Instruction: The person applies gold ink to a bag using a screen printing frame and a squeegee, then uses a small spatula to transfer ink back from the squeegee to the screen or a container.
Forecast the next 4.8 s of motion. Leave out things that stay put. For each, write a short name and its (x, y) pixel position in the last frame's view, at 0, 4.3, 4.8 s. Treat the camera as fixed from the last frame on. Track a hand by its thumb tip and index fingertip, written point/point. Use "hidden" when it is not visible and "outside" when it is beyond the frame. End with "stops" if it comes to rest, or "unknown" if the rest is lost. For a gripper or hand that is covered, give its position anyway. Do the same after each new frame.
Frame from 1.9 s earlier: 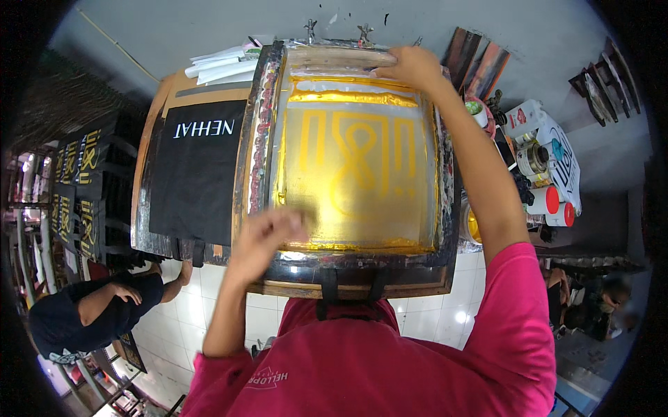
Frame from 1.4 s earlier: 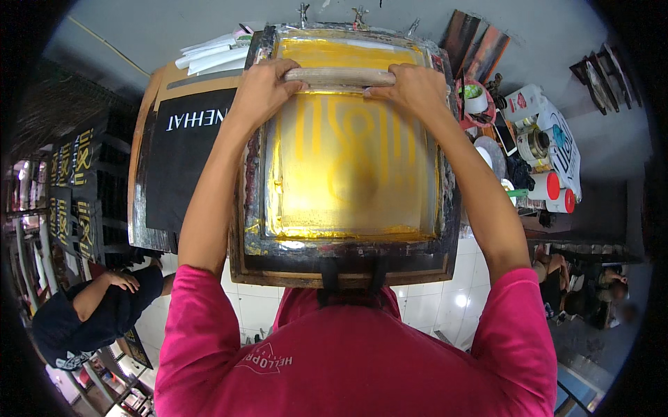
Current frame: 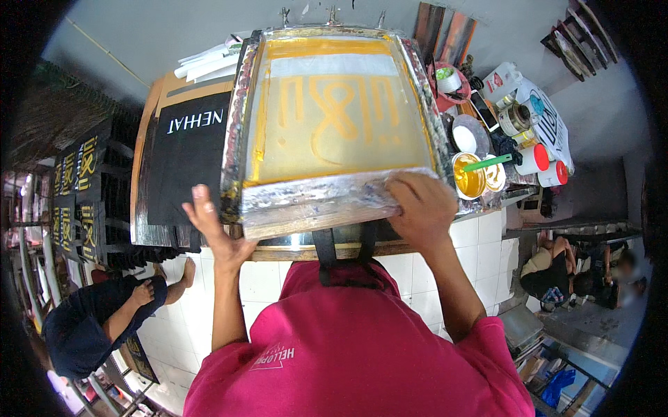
black tote bag with NEHHAT lettering: (186, 158) (303, 162) (303, 162)
left hand: (271, 225)/(209, 197) (366, 98)/(330, 55) (369, 99)/(332, 56)

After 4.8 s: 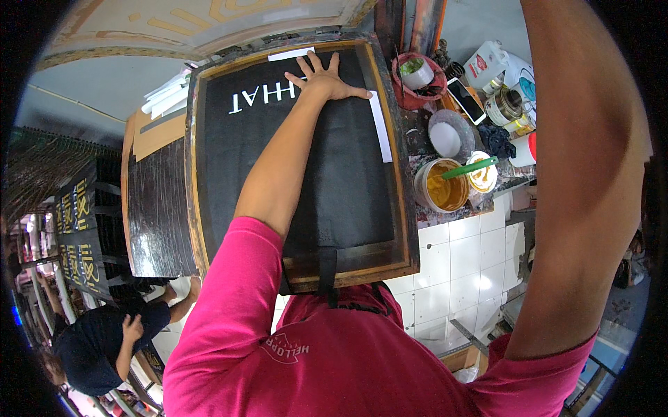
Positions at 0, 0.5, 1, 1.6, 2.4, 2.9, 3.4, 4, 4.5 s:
wooden squeegee: hidden hidden hidden hidden (267, 176) (286, 218) (257, 81) (241, 49) (251, 70)
screen printing frame: hidden hidden (177, 26) (230, 26) (286, 127) (295, 130) (291, 131) (283, 135) (283, 135)
black tote bag with NEHHAT lettering: (303, 162) (297, 162) (292, 151) (291, 245) stops
left hand: (370, 99)/(333, 55) (364, 105)/(354, 85) (364, 141)/(344, 77) (234, 99)/(255, 70) (249, 235)/(265, 237) (253, 243)/(268, 256) (223, 226)/(241, 240) (201, 70)/(196, 59) (223, 82)/(219, 72)

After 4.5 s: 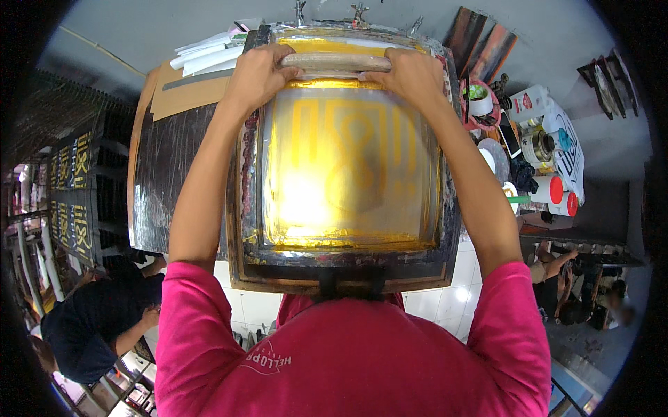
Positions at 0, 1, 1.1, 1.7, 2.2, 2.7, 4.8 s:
wooden squeegee: (334, 65) (341, 246) (342, 252) (337, 229) (341, 209) (352, 178) hidden
left hand: (299, 70)/(293, 54) (290, 259)/(291, 241) (291, 267)/(293, 249) (291, 266)/(235, 217) (289, 264)/(227, 224) (280, 260)/(224, 221) (184, 178)/(204, 151)
right hand: (365, 79)/(395, 66) (381, 246)/(401, 236) (380, 255)/(400, 246) (372, 246)/(401, 227) (366, 227)/(393, 204) (390, 182)/(398, 185) unknown

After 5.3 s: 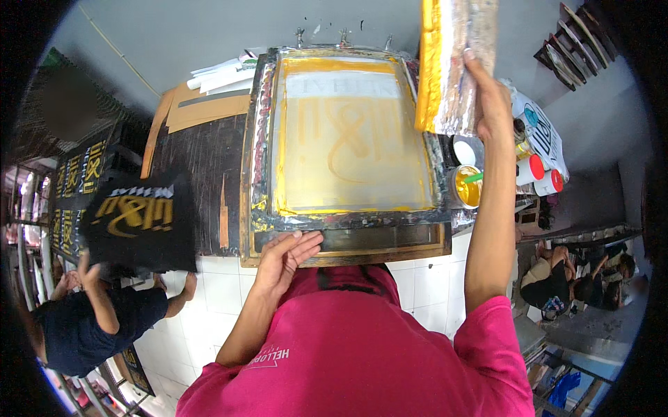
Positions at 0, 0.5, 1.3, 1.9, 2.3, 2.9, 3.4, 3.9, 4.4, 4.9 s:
wooden squeegee: (457, 63) (369, 113) (314, 100) (315, 88) (346, 94) (372, 104) (348, 102) (340, 109) (352, 117) (368, 106)
green plastic spatula: (473, 178) (473, 178) (476, 174) (473, 187) (478, 203) (417, 129) (384, 131) (393, 156) (379, 106) (421, 155)
left hand: (296, 232)/(306, 234) (333, 202)/(336, 193) (299, 116)/(291, 108) (302, 104)/(297, 94) (333, 102)/(330, 95) (357, 89)/(366, 93) (331, 89)/(345, 88) (323, 94)/(336, 93) (333, 101)/(349, 100) (350, 88)/(364, 89)
right hand: (468, 56)/(458, 61) (406, 114)/(421, 108) (494, 159)/(500, 148) (497, 190)/(500, 189) (501, 213)/(499, 219) (443, 163)/(446, 150) (403, 158)/(410, 145) (421, 174)/(426, 162) (406, 129)/(394, 131) (448, 166)/(441, 169)

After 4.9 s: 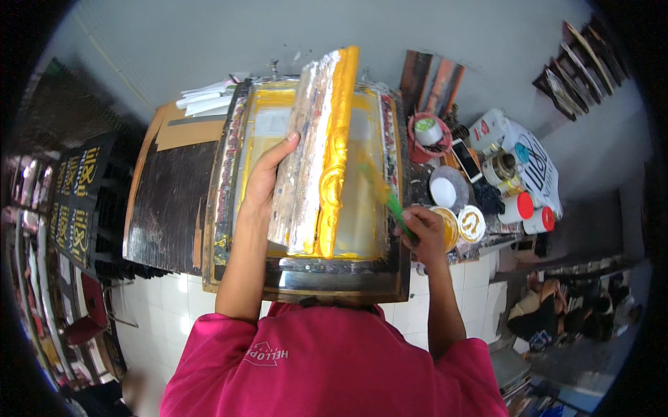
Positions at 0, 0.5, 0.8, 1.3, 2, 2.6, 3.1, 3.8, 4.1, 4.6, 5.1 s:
wooden squeegee: (315, 154) (460, 146) (468, 172) (468, 171) (467, 169) (468, 172) (468, 174) (470, 182) (472, 181) (475, 179) (463, 164)
green plastic spatula: (387, 196) (537, 216) (538, 198) (537, 201) (510, 215) (475, 234) (452, 253) (529, 230) (526, 226) (478, 239) (457, 248)
left hand: (294, 137)/(314, 134) (448, 159)/(449, 139) (452, 181)/(454, 163) (451, 183)/(454, 164) (451, 184)/(453, 165) (453, 185)/(454, 166) (453, 186)/(455, 169) (447, 187)/(455, 172) (445, 186)/(455, 174) (447, 181)/(458, 171) (441, 173)/(450, 161)
right hand: (409, 214)/(402, 215) (530, 256)/(530, 250) (540, 234)/(542, 234) (539, 234)/(541, 234) (516, 243)/(522, 241) (485, 257)/(490, 255) (467, 274)/(472, 270) (534, 254)/(540, 251) (539, 249)/(544, 245) (496, 256)/(501, 249) (475, 267)/(479, 261)

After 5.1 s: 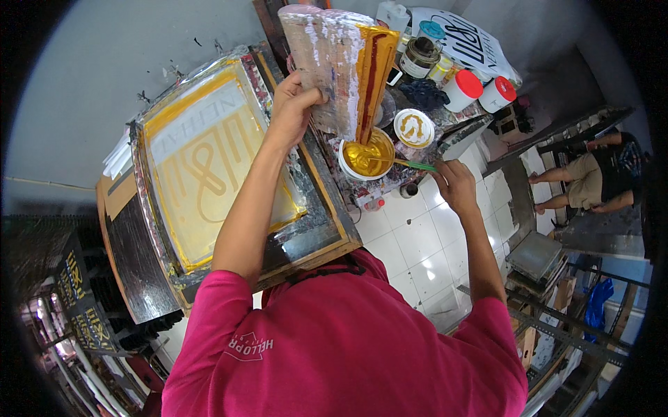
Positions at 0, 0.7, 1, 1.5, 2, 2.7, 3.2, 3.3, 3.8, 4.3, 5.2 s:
wooden squeegee: (342, 73) (288, 112) (288, 128) (295, 163) (182, 192) (139, 219) (135, 226) (135, 227) (137, 225) (129, 212) (111, 194)
green plastic spatula: (405, 163) (406, 163) (406, 165) (401, 131) (235, 124) (227, 175) (193, 176) (197, 179) (197, 140) (202, 177) (229, 148)
left hand: (321, 96)/(326, 78) (312, 120)/(309, 102) (304, 121)/(306, 111) (287, 142)/(299, 122) (183, 180)/(167, 167) (138, 211)/(128, 204) (131, 218)/(127, 210) (131, 219)/(127, 211) (134, 220)/(129, 210) (135, 209)/(124, 202) (118, 214)/(116, 200)
right hand: (436, 175)/(438, 166) (434, 182)/(436, 175) (434, 183)/(437, 177) (418, 170)/(415, 165) (260, 163)/(260, 140) (248, 199)/(243, 181) (213, 192)/(212, 200) (218, 195)/(218, 204) (223, 181)/(221, 166) (230, 205)/(225, 189) (259, 159)/(262, 162)

